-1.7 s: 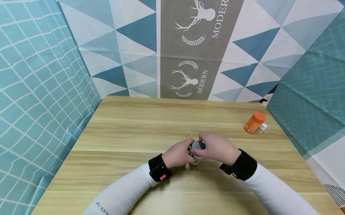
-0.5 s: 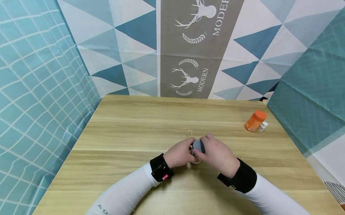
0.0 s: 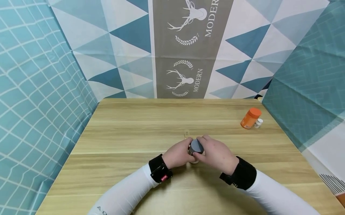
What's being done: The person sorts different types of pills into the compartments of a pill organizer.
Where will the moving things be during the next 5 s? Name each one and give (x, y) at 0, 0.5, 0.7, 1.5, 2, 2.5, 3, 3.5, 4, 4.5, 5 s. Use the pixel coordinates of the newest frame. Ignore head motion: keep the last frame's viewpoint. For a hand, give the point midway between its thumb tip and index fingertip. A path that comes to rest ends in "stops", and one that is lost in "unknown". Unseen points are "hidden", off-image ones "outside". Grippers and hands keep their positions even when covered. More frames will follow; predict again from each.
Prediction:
amber pill bottle with white label: (194, 155) (224, 137) (233, 127) (236, 121) stops
gray bottle cap: (197, 146) (229, 127) (237, 117) (239, 111) stops
clear yellow pill organizer: (187, 134) (187, 134) (187, 134) (187, 134) (187, 134) (201, 134) (203, 132) (201, 133) (203, 132) stops
left hand: (195, 155) (184, 150) (179, 149) (177, 148) (178, 139) (186, 133) (186, 135) (185, 136) (187, 135) (187, 139) (186, 139)
right hand: (193, 149) (225, 130) (234, 121) (239, 111) (214, 125) (190, 141) stops

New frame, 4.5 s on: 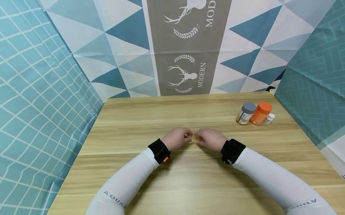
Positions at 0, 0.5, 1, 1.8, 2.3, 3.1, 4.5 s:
left hand: (190, 139) (189, 139) (189, 139) (189, 140) (189, 140) (189, 140) (173, 139)
right hand: (193, 140) (193, 140) (192, 140) (192, 140) (196, 137) (195, 136) (264, 105)

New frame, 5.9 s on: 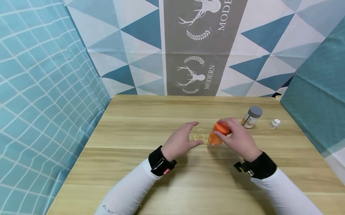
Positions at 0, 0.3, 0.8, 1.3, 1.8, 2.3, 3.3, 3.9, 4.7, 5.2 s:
orange pill bottle: (217, 137) (200, 132) (200, 132) (200, 134) (200, 134) (200, 135) (199, 135) (200, 136) (198, 131) (196, 127)
orange bottle cap: (223, 127) (205, 126) (206, 126) (206, 128) (205, 129) (204, 130) (206, 130) (208, 132) (222, 123) (222, 130)
right hand: (216, 128) (199, 127) (199, 126) (200, 130) (197, 127) (200, 128) (198, 130) (200, 133) (219, 126) (219, 131)

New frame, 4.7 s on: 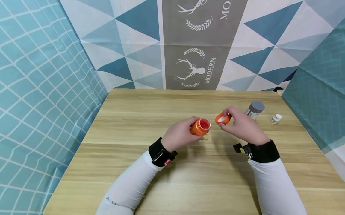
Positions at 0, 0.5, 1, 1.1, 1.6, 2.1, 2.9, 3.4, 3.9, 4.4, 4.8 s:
clear yellow pill organizer: (203, 139) (203, 139) (203, 139) (203, 139) (203, 139) (206, 136) (214, 137) stops
orange pill bottle: (198, 128) (196, 124) (195, 123) (194, 122) (192, 122) (192, 128) (198, 130) (199, 130) (200, 130) (202, 130) (203, 131)
orange bottle cap: (223, 119) (223, 126) (224, 127) stops
left hand: (201, 131) (197, 126) (196, 124) (196, 124) (193, 124) (191, 128) (195, 130) (195, 128) stops
right hand: (219, 123) (219, 127) (220, 124) (220, 122) (203, 132) (203, 136) stops

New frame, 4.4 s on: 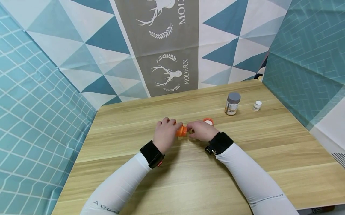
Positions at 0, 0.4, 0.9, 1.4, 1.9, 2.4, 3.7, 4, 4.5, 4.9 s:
orange bottle cap: (208, 122) (208, 122) (208, 122) (208, 122) (208, 122) (208, 122) (200, 121) (187, 114) (183, 124) (182, 128)
left hand: (175, 129) (176, 130) (176, 130) (174, 130) (173, 131) (176, 135) (181, 138) stops
right hand: (185, 136) (185, 136) (185, 137) (185, 136) (183, 136) (184, 129) (191, 121) (180, 119) (179, 130) (182, 133)

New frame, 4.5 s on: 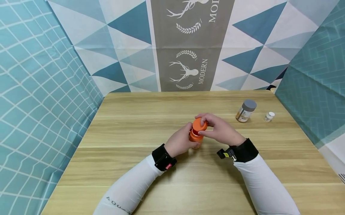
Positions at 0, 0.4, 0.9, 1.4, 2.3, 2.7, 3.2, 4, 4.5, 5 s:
orange bottle cap: (200, 124) (198, 128) stops
right hand: (198, 130) (200, 133) (198, 136) (195, 136) (191, 134) (190, 130) (195, 131) (191, 130) stops

